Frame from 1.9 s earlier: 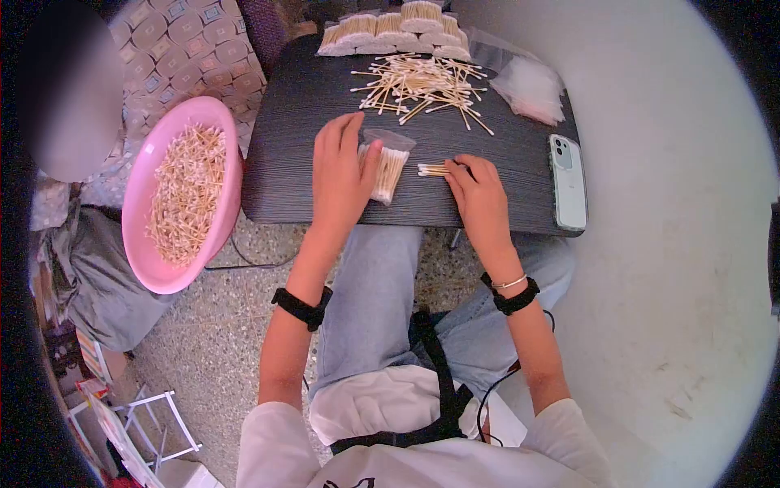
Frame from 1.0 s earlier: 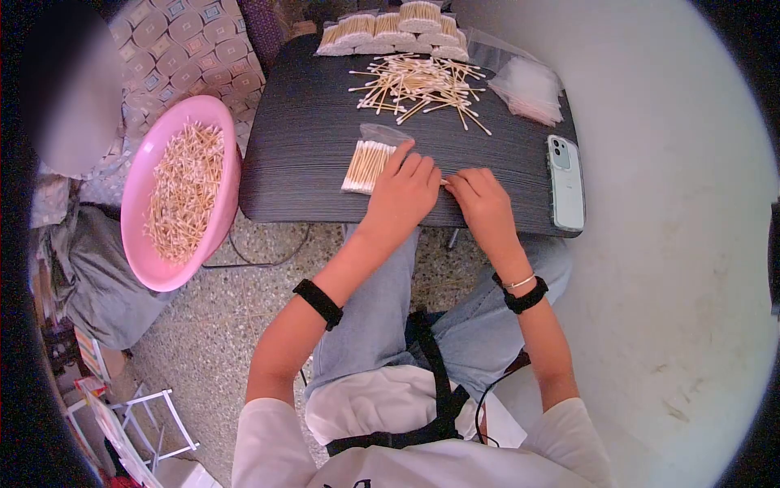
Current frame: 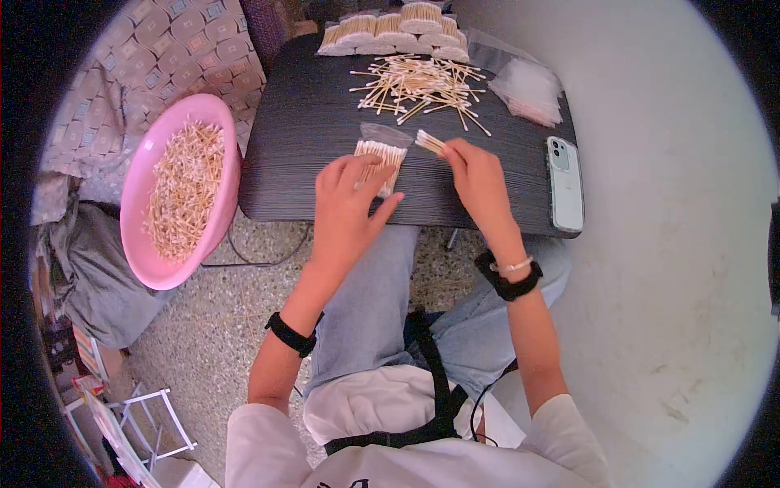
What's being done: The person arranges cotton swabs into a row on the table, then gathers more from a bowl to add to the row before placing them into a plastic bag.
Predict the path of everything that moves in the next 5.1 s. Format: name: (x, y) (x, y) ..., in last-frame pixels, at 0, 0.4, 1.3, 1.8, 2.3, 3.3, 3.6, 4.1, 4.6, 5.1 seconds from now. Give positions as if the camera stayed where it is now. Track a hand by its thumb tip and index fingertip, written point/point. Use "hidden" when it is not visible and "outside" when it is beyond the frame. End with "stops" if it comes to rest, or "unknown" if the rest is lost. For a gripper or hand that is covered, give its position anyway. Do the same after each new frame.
clear plastic bag of cotton swabs: (380, 157) (373, 166) (365, 164) (363, 160) (369, 168) (373, 174) stops
small bunch of cotton swabs: (435, 145) (415, 151) (427, 187) (410, 195) hidden hidden hidden hidden hidden hidden
left hand: (391, 197)/(389, 166) (372, 205)/(376, 187) (398, 201)/(382, 189) (388, 194)/(381, 184) (390, 203)/(388, 190) (358, 184)/(350, 167) stops
right hand: (446, 150)/(445, 154) (426, 153)/(426, 160) (437, 196)/(432, 204) (420, 202)/(417, 212) (399, 205)/(396, 213) (384, 193)/(390, 203) (388, 194)/(396, 204) (383, 192)/(391, 202) (403, 198)/(410, 204) (393, 198)/(404, 202)

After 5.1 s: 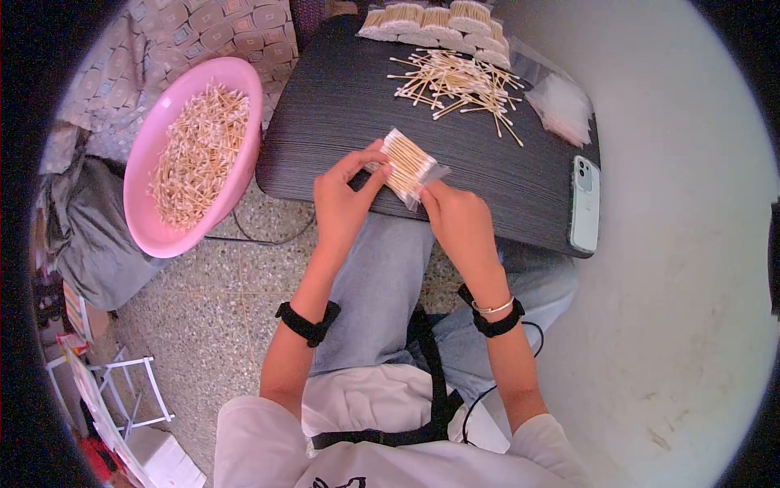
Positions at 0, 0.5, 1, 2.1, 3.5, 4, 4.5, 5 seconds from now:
clear plastic bag of cotton swabs: (407, 167) (406, 167) (407, 167) (408, 168) (421, 161) (426, 170) (431, 172) (432, 175)
left hand: (388, 170)/(384, 158) (388, 168)/(384, 157) (387, 166)/(382, 157) (387, 165)/(383, 155) (442, 184)/(440, 152) (443, 184)/(448, 157) (444, 192)/(445, 167) (429, 157)/(437, 163)
right hand: (422, 194)/(431, 199) (424, 189)/(429, 187) (442, 190)/(447, 190) (435, 190)/(436, 185) (451, 165)/(454, 147) (450, 176)/(454, 166) (446, 172)/(452, 162) (436, 168)/(445, 155)

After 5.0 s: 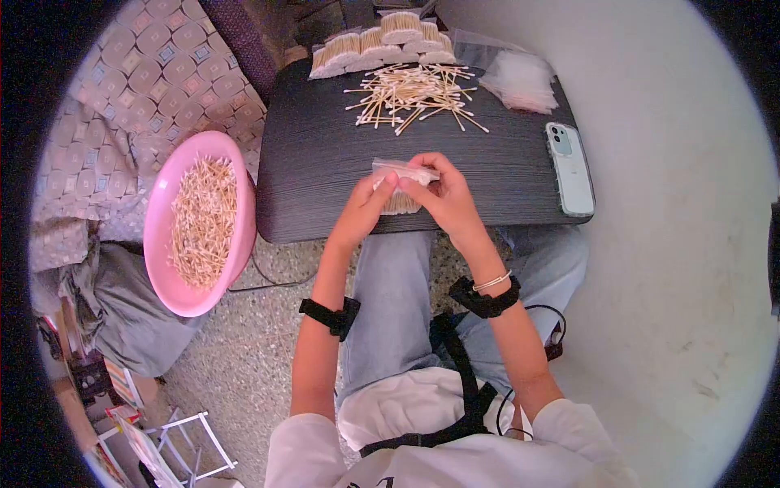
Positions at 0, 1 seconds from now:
clear plastic bag of cotton swabs: (402, 188) (391, 163)
left hand: (394, 173)/(408, 175) (381, 166)/(375, 147)

